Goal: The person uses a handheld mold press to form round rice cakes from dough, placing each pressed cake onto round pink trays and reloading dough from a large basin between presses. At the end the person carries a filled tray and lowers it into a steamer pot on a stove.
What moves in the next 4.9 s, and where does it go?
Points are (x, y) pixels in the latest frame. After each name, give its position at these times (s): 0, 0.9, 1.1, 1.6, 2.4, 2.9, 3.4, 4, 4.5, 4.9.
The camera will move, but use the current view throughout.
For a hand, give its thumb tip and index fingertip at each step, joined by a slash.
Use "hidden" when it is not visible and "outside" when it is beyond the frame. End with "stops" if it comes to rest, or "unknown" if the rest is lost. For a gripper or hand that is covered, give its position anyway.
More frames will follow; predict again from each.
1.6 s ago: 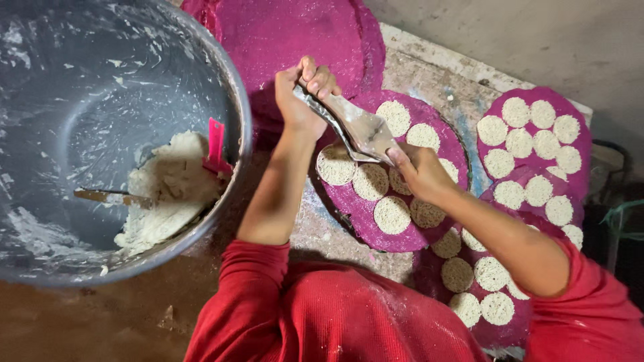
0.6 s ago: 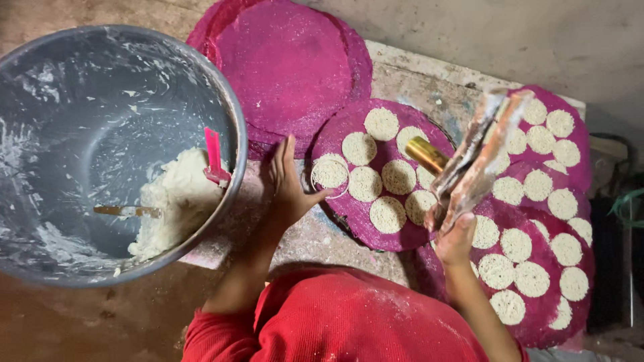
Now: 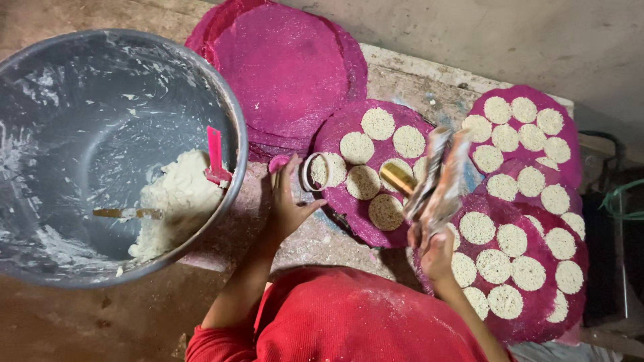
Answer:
metal hand press with brass cylinder: (433, 186) (279, 287) (265, 292) (251, 287) (196, 295) (179, 287) (220, 265) (266, 266) (255, 248) (238, 259)
thin ring mold: (316, 172) (285, 190) stops
small round pink cap: (279, 164) (279, 164) (279, 164) (279, 164) (273, 165) (269, 165) (278, 163) (283, 206) (263, 208) (254, 207)
small piece of pressed rice dough: (328, 170) hidden hidden hidden hidden (262, 150) (279, 153) (306, 172) (263, 233) (212, 182)
left hand: (334, 201)/(300, 147) (296, 294)/(295, 237) (280, 297)/(282, 242) (259, 295)/(270, 243) (190, 309)/(213, 263) (180, 295)/(206, 253) (222, 268)/(242, 229) (279, 257)/(284, 235) (271, 250)/(273, 226) (265, 266)/(267, 248)
right hand: (441, 231)/(409, 221) (318, 197)/(306, 155) (309, 177)/(305, 163) (323, 177)/(311, 162) (234, 169)/(229, 153) (236, 150)/(239, 140) (260, 147)/(254, 134) (309, 172)/(293, 157) (258, 257)/(236, 226) (173, 241)/(155, 216)

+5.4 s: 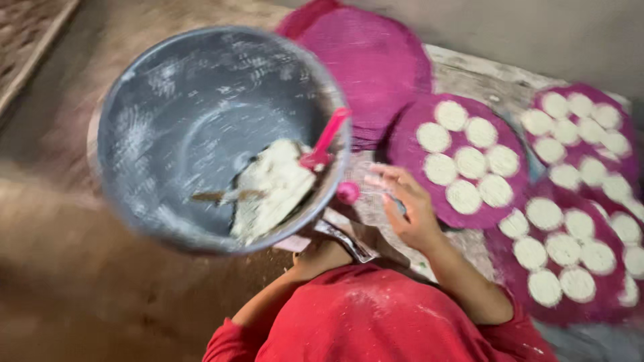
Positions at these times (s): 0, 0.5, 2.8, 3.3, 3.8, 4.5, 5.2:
metal hand press with brass cylinder: (332, 236) (362, 223) hidden hidden hidden hidden hidden
left hand: (368, 251)/(368, 243) (372, 238)/(368, 243) outside/(639, 286) outside outside outside outside
right hand: (389, 199)/(373, 180) (456, 271)/(452, 255) outside outside outside outside outside

